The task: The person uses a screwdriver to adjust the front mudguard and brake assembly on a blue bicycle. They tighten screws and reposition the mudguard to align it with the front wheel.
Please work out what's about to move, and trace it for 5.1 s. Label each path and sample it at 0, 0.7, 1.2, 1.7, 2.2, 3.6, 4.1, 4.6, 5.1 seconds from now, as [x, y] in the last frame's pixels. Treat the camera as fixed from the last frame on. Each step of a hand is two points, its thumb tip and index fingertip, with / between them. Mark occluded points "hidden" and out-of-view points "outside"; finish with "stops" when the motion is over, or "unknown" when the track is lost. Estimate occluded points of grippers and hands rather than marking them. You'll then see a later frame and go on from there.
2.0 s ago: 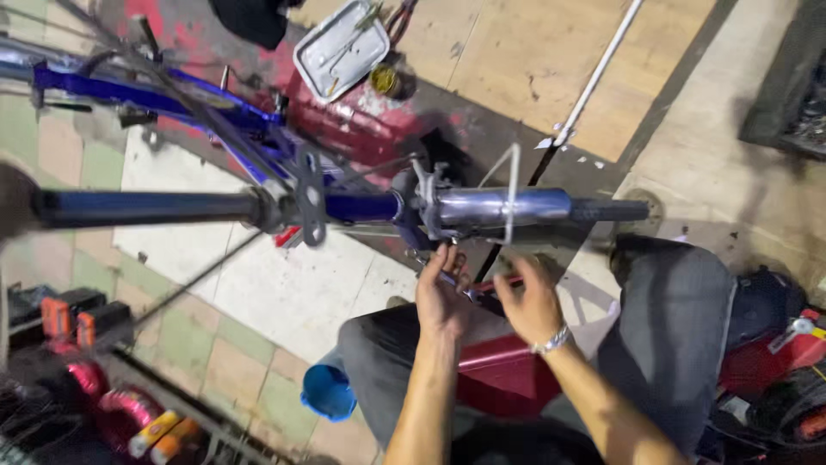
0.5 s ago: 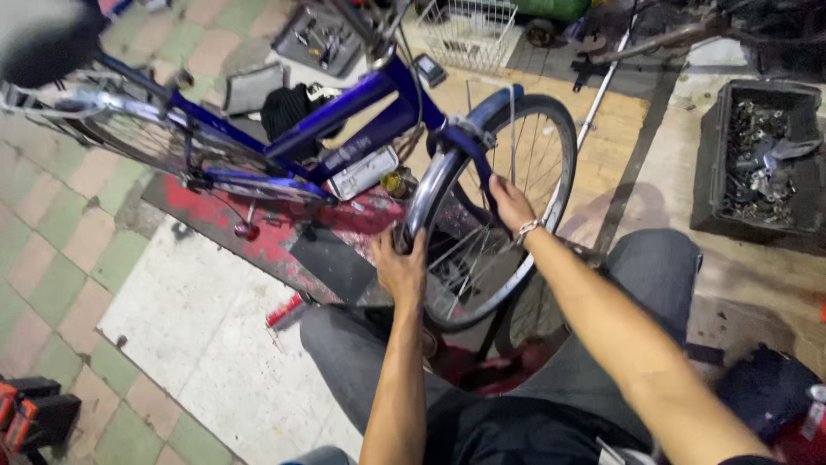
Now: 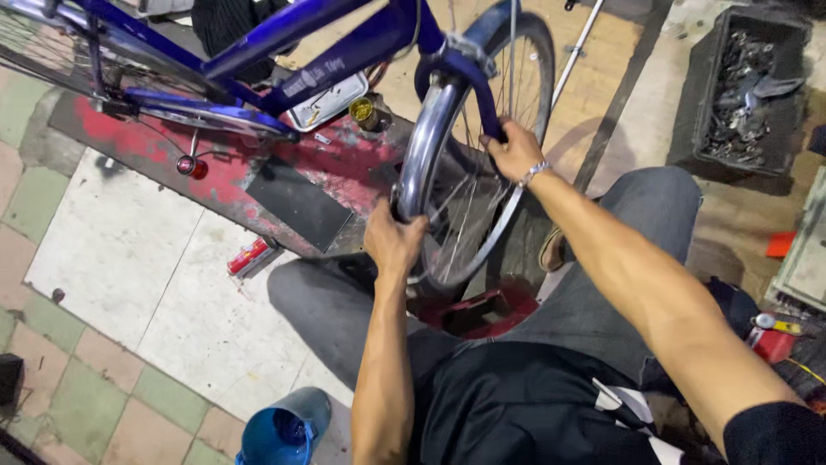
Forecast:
blue bicycle: [342, 62] [345, 70] [348, 66] [352, 70] [354, 70] [347, 78] [347, 78] [355, 54] [357, 54]
small metal wrench: [394, 201] [391, 212] [388, 213] [380, 204] [406, 145] [427, 149] [462, 160] [428, 150] [423, 151]
left hand: [425, 217]/[398, 202] [420, 227]/[391, 211] [417, 227]/[388, 215] [403, 210]/[376, 197] [410, 159]/[400, 141] [427, 165]/[421, 160] [464, 163]/[453, 153] [440, 166]/[437, 167] [436, 167]/[433, 169]
right hand: [484, 137]/[494, 126] [503, 90]/[478, 98] [496, 90]/[476, 97] [496, 90]/[472, 99] [494, 98]/[476, 103] [519, 114]/[518, 100] [477, 194]/[463, 172] [517, 72]/[484, 88] [501, 76]/[481, 79]

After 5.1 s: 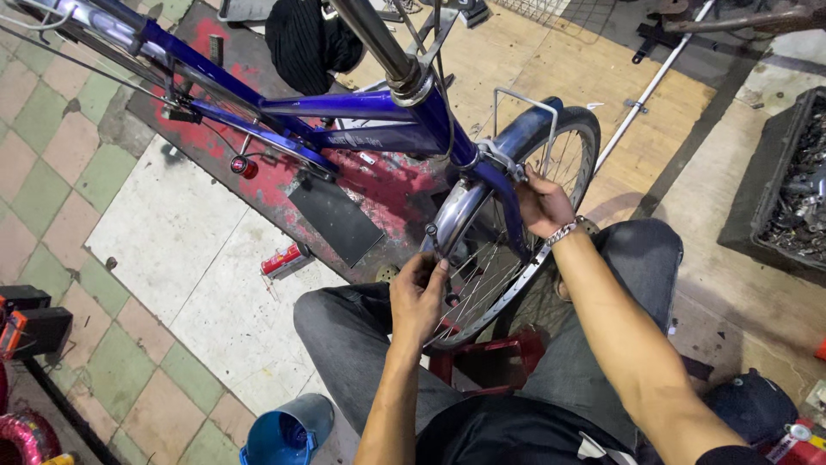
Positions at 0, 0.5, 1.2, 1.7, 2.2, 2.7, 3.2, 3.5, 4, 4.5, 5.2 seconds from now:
small metal wrench: [435, 243] [451, 208] [430, 185] [437, 172] [462, 185] [432, 177] [440, 171] [450, 174] hidden hidden [464, 227]
left hand: [445, 262]/[443, 260] [440, 223]/[435, 209] [402, 173]/[409, 180] [424, 153]/[423, 160] [499, 206]/[503, 187] [407, 157]/[419, 176] [429, 153]/[430, 160] [445, 153]/[442, 162] [533, 136]/[524, 129] [518, 150]/[514, 136] [476, 223]/[461, 213]

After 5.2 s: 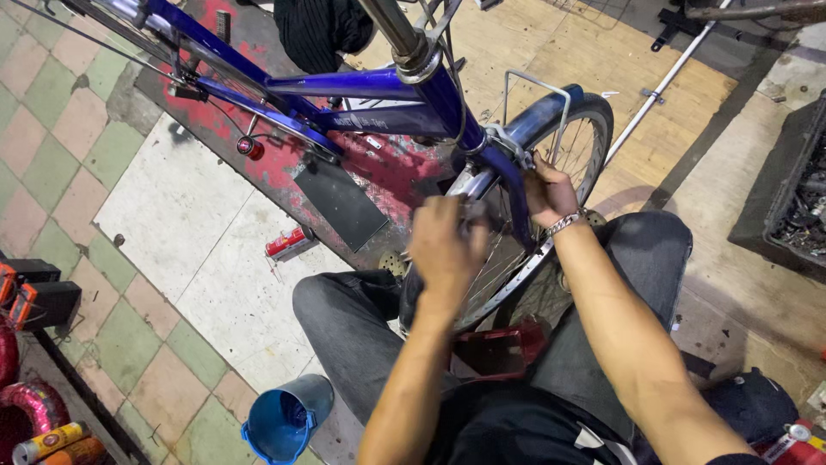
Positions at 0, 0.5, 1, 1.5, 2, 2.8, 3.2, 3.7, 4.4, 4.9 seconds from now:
small metal wrench: [465, 213] [454, 196] [449, 205] [440, 223] [440, 225] [438, 223] [437, 221] [420, 181] [431, 165] [422, 154]
left hand: [476, 209]/[462, 199] [473, 204]/[447, 182] [457, 210]/[446, 199] [450, 224]/[440, 215] [449, 222]/[440, 215] [446, 223]/[438, 217] [446, 223]/[440, 218] [419, 191]/[418, 180] [403, 144]/[407, 152] [436, 141]/[429, 143]
right hand: [538, 158]/[521, 158] [533, 158]/[520, 155] [534, 153]/[515, 154] [537, 160]/[541, 102] [548, 164]/[502, 125] [538, 171]/[497, 151] [543, 171]/[526, 155] [544, 171]/[528, 157] [535, 171]/[517, 153] [538, 167]/[521, 155]

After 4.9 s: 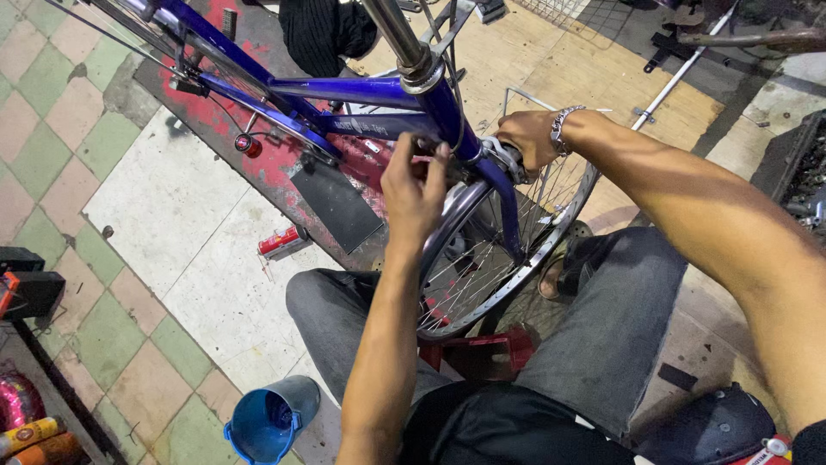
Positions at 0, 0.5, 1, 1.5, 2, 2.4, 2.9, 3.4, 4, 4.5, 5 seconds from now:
small metal wrench: [429, 155] [421, 171] [412, 188] [427, 163] [433, 172] [428, 161] [416, 199] [403, 180] [441, 175] [457, 169] [467, 168]
left hand: [444, 143]/[436, 145] [489, 177]/[485, 172] [422, 180]/[421, 176] [400, 135]/[409, 138] [403, 158]/[413, 166] [420, 146]/[417, 151] [396, 159]/[401, 176] [416, 171]/[419, 180] [453, 169]/[443, 163] [473, 169]/[462, 164] [479, 172]/[468, 163]

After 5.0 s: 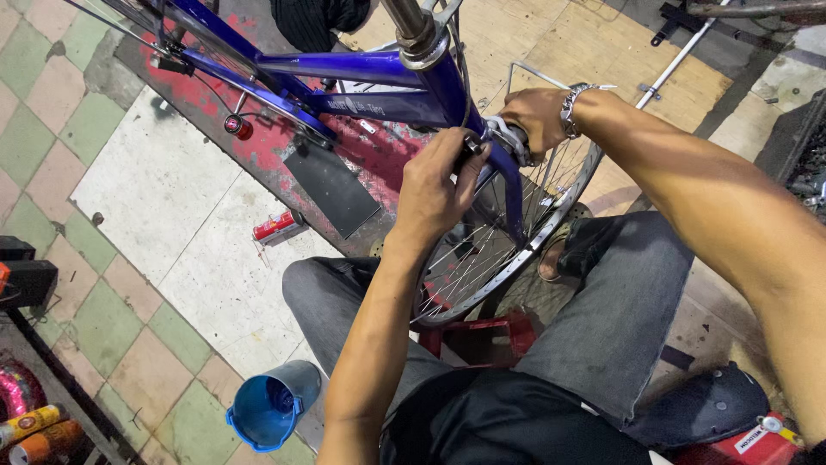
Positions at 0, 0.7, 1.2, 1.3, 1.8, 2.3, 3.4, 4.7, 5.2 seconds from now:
small metal wrench: [472, 146] [443, 133] [401, 203] [405, 161] [464, 165] [463, 164] [460, 136] [441, 144] [461, 156]
left hand: [485, 150]/[474, 140] [463, 130]/[448, 133] [383, 153]/[394, 161] [420, 156]/[416, 160] [470, 175]/[461, 165] [464, 176]/[460, 165] [479, 137]/[463, 132] [434, 134]/[428, 133] [464, 155]/[458, 145]
right hand: [540, 161]/[522, 145] [538, 162]/[518, 145] [545, 163]/[515, 143] [547, 162]/[517, 142] [542, 159]/[510, 141] [520, 175]/[480, 106] [483, 188]/[492, 109] stops

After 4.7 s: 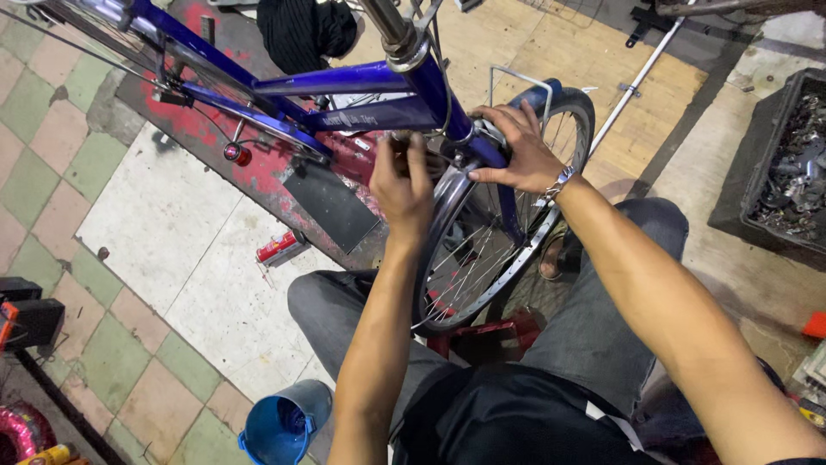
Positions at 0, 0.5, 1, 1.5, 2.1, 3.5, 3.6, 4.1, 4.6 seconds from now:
small metal wrench: [423, 146] [442, 156] [421, 159] [445, 153] [417, 154] [464, 160] [418, 144] [414, 153] [422, 143]
left hand: [416, 137]/[411, 138] [444, 155]/[439, 146] [385, 145]/[400, 154] [451, 143]/[442, 139] [383, 140]/[395, 147] [468, 156]/[455, 148] [423, 140]/[417, 140] [392, 140]/[390, 141] [416, 137]/[413, 137]

